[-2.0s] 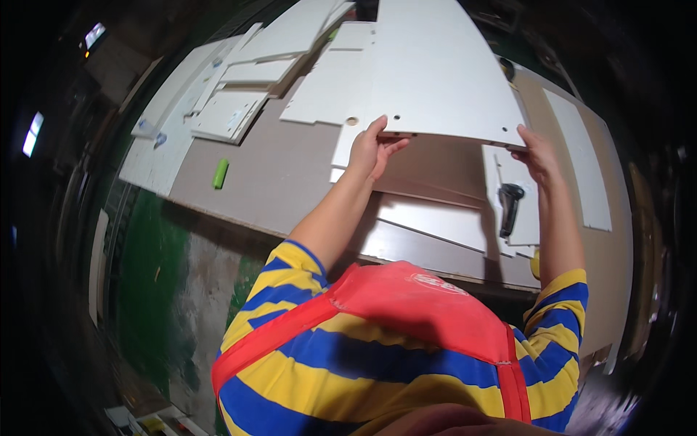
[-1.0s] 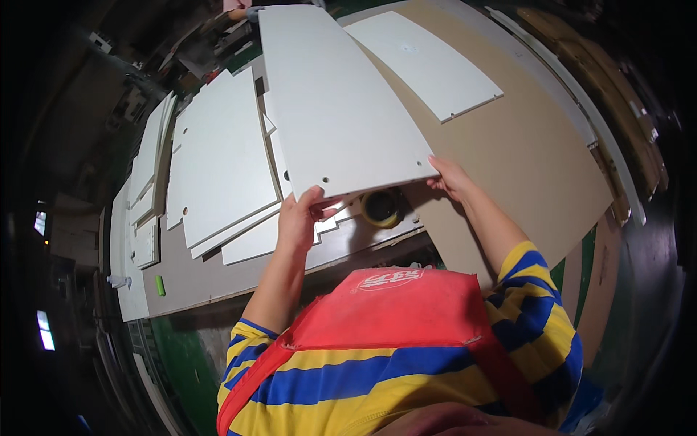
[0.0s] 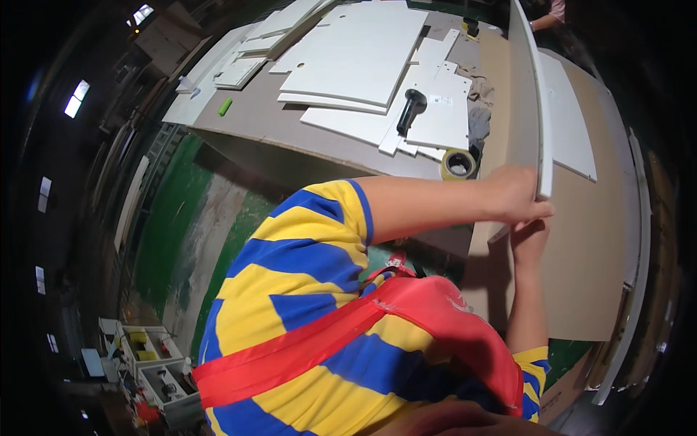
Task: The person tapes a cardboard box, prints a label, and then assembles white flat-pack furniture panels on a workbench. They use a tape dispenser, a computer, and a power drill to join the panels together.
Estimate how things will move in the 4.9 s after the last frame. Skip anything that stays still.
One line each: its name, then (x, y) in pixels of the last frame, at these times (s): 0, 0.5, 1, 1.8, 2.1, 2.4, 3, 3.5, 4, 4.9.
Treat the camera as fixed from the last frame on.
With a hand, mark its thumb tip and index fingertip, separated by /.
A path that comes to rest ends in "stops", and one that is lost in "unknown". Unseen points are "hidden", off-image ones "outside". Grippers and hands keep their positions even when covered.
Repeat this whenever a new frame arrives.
long white panel with a groove: (527, 98) (560, 181) (560, 230) (548, 233) (538, 234) (542, 236) (556, 231) (558, 236) (580, 220) (571, 203)
large brown cardboard sheet: (572, 218) (572, 218) (572, 218) (572, 218) (572, 218) (572, 218) (572, 218) (593, 256) (603, 258) (610, 232)
left hand: (542, 209)/(520, 191) (496, 271)/(493, 275) (485, 300)/(471, 300) (466, 305)/(460, 309) (459, 302)/(453, 305) (458, 301)/(452, 303) (472, 299)/(464, 304) (470, 309)/(459, 317) (505, 267)/(493, 274) (464, 279)/(463, 283)
right hand: (514, 205)/(526, 193) (556, 300)/(559, 294) (544, 359)/(544, 348) (539, 331)/(530, 338) (529, 338)/(520, 342) (529, 342)/(519, 347) (563, 330)/(564, 332) (584, 322)/(576, 321) (574, 336)/(565, 339) (569, 322)/(561, 326)

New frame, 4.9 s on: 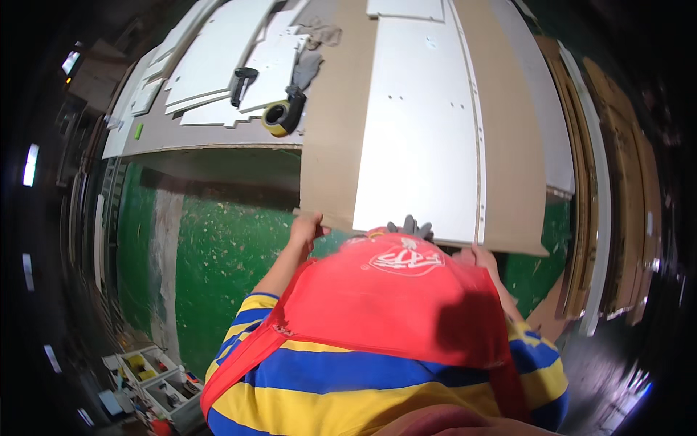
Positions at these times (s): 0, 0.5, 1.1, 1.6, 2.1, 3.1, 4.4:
long white panel with a groove: (423, 107) (431, 109) (424, 77) (417, 93) (430, 81) (432, 88) (432, 88)
large brown cardboard sheet: (495, 125) (359, 108) (361, 79) (495, 115) (365, 94) (371, 89) (371, 89)
black handheld barcode scanner: (242, 84) (242, 84) (242, 84) (242, 84) (242, 84) (329, 46) (427, 20)
left hand: (317, 214)/(322, 219) (363, 234)/(368, 239) (358, 178)/(360, 181) (329, 177)/(309, 159) (321, 179)/(318, 163) (297, 68)/(306, 72) (283, 86)/(277, 71)
right hand: (474, 242)/(466, 248) (498, 259)/(491, 268) (498, 200)/(496, 197) (461, 181)/(476, 161) (454, 171)/(473, 154) (329, 45)/(315, 50) (434, 16)/(431, 25)

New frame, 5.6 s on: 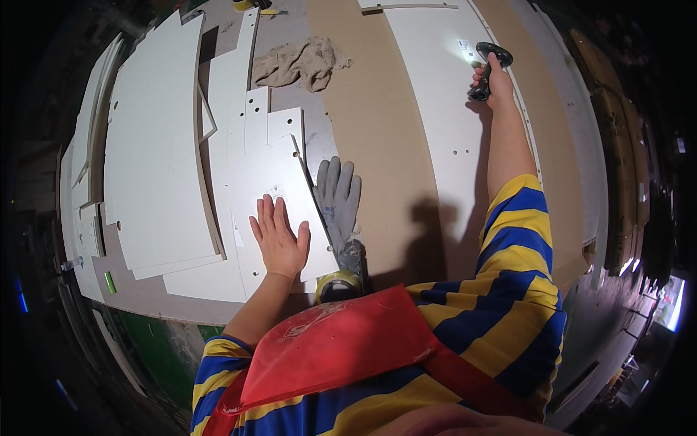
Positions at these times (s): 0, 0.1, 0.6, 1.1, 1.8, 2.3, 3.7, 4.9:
black handheld barcode scanner: (488, 69) (488, 69) (491, 70) (502, 186) (540, 272) (488, 53) (396, 224) (490, 266)
small white rectangular panel: (285, 207) (285, 207) (285, 207) (285, 207) (285, 207) (285, 207) (355, 214) (482, 209)
right hand: (490, 54)/(479, 65) (490, 54)/(480, 66) (492, 55)/(482, 66) (505, 181)/(496, 169) (541, 258)/(533, 249) (487, 39)/(479, 50) (387, 255)/(390, 242) (496, 260)/(483, 256)

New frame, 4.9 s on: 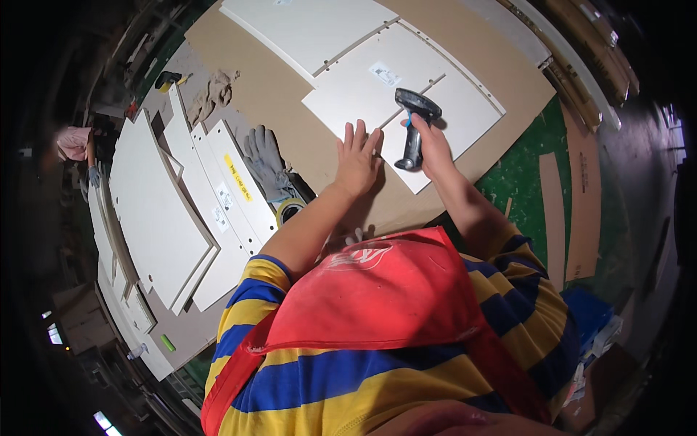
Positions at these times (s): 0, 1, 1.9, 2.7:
black handheld barcode scanner: (415, 125) (418, 58) (256, 198) (213, 296)
small white rectangular panel: (372, 89) (372, 68) stops
left hand: (379, 160)/(378, 132) (286, 234)/(264, 220) (203, 330)/(203, 330) (151, 317)/(157, 308)
right hand: (415, 116)/(405, 123) (407, 54)/(413, 63) (255, 205)/(259, 200) (209, 296)/(216, 292)

